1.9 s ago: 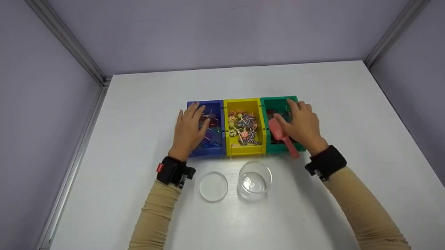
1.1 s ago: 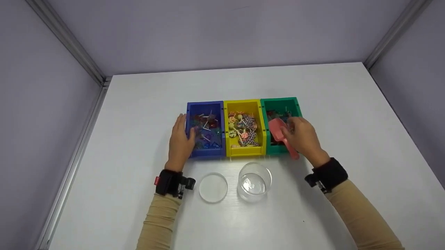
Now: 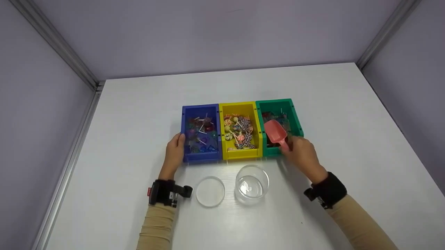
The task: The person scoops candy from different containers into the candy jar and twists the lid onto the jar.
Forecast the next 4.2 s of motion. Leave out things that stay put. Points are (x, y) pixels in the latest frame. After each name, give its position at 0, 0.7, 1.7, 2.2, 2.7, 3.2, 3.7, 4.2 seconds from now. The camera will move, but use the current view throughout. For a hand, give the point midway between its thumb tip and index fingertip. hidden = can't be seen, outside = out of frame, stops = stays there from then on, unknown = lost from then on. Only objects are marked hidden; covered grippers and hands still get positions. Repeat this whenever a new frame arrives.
pink plastic scoop: (277, 135) (278, 134) (280, 133) (285, 133) (289, 137) (290, 138) (290, 138) (286, 140)
right hand: (284, 147) (285, 146) (289, 137) (293, 137) (303, 135) (298, 131) (292, 130) (292, 135)

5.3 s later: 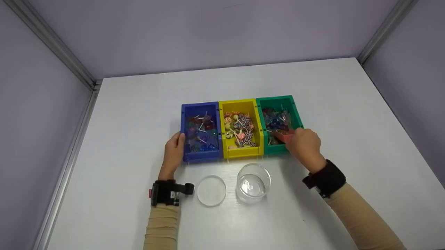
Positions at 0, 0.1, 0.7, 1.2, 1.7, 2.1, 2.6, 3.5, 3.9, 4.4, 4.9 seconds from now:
pink plastic scoop: (284, 137) (284, 136) (285, 131) (285, 128) (284, 128) (284, 127) (281, 126) stops
right hand: (292, 140) (295, 141) (291, 139) (287, 136) (286, 134) (286, 135) (285, 134) (284, 129) stops

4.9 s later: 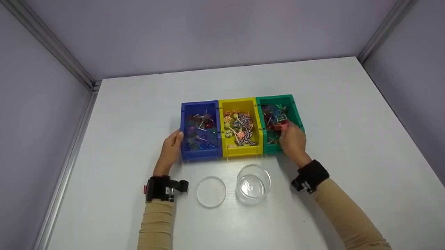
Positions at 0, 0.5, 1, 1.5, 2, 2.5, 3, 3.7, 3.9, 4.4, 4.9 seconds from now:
pink plastic scoop: (281, 124) (282, 124) (282, 123) (283, 123) (283, 122) (283, 123) (282, 123) (283, 124) (283, 124) (284, 126) (278, 139)
scoopful of colorful lollipops: hidden (278, 118) (278, 118) (278, 118) (279, 119) (280, 120) (279, 120) (280, 122) (280, 121) (281, 124) (275, 138)
left hand: (184, 129) (185, 129) (185, 129) (185, 129) (184, 129) (182, 129) (195, 140) (253, 178) stops
right hand: (283, 127) (285, 128) (286, 129) (286, 130) (288, 130) (289, 130) (289, 131) (290, 131) (290, 132) (294, 133) (291, 144)

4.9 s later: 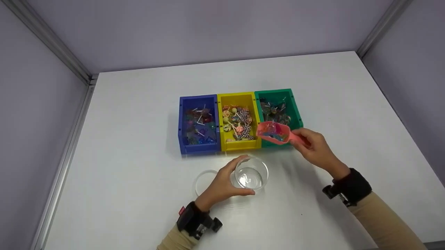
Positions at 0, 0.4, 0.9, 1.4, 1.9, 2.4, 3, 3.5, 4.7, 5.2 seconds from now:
pink plastic scoop: (277, 133) (274, 151) (272, 164) (271, 166) (272, 168) (273, 169) (274, 168) (276, 166) (291, 140) (290, 129)
scoopful of colorful lollipops: (273, 132) (270, 150) (267, 165) (267, 168) (249, 178) stops
left hand: (253, 172) (253, 172) (253, 172) (253, 173) (253, 173) (253, 173) (252, 172) (216, 142) (182, 126) (183, 126)
right hand: (289, 138) (287, 153) (286, 164) (284, 165) (285, 166) (286, 166) (287, 165) (289, 163) (303, 138) (301, 127)

